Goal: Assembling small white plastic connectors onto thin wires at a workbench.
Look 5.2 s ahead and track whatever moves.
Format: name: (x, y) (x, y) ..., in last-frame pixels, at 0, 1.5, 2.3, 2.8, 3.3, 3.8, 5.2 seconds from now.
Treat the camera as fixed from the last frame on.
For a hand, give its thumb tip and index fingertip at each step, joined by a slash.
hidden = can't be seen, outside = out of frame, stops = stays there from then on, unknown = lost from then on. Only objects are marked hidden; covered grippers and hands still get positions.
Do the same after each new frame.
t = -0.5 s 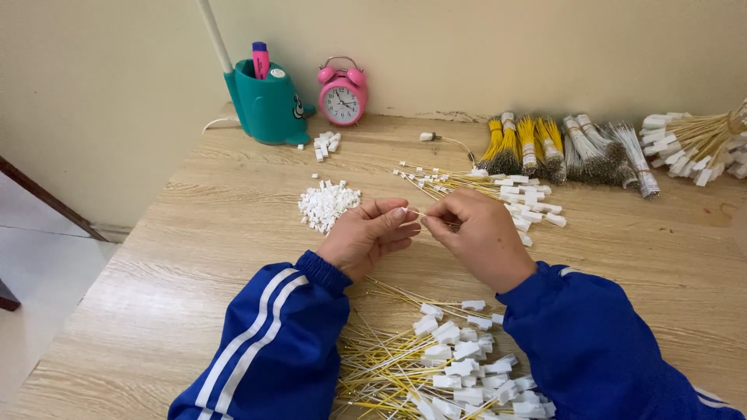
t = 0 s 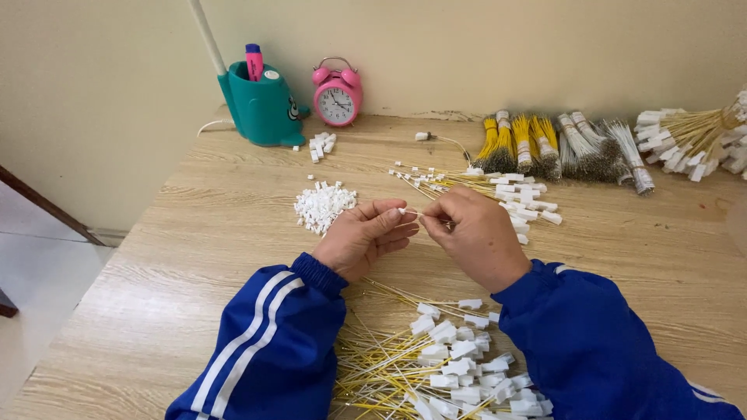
yellow and white wire pair with plug: (423, 216) (421, 218) (413, 220) (418, 214) (418, 214) (420, 215) (464, 234)
small white plastic connector: (402, 211) (401, 213) (400, 211) (401, 211) (401, 211) (405, 213) (424, 219)
left hand: (401, 211)/(405, 204) (397, 210)/(404, 207) (397, 207)/(401, 202) (397, 208)/(396, 195) (396, 209)/(396, 196) (400, 212)/(398, 199) (413, 240)/(415, 220)
right hand: (427, 217)/(429, 221) (428, 217)/(427, 223) (417, 220)/(415, 218) (425, 215)/(427, 217) (428, 215)/(429, 218) (428, 214)/(429, 221) (469, 303)/(472, 296)

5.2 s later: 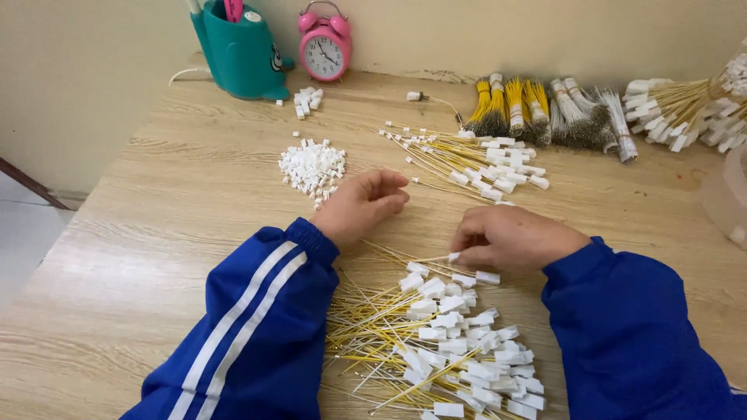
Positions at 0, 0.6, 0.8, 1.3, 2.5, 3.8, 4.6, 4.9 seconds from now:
yellow and white wire pair with plug: (414, 258) (442, 171) (432, 154) (388, 178) (419, 173) (412, 199) (425, 179) (425, 177)
left hand: (404, 201)/(405, 182) (372, 156)/(404, 176) (357, 147)/(387, 157) (407, 182)/(408, 183) (370, 163)/(375, 170) (339, 176)/(339, 169) (397, 168)/(400, 168) (393, 166)/(398, 168)
right hand: (457, 263)/(460, 256) (504, 161)/(492, 156) (486, 160)/(477, 155) (428, 189)/(422, 182) (475, 180)/(469, 172) (410, 205)/(411, 201) (429, 180)/(424, 178) (432, 178)/(428, 178)

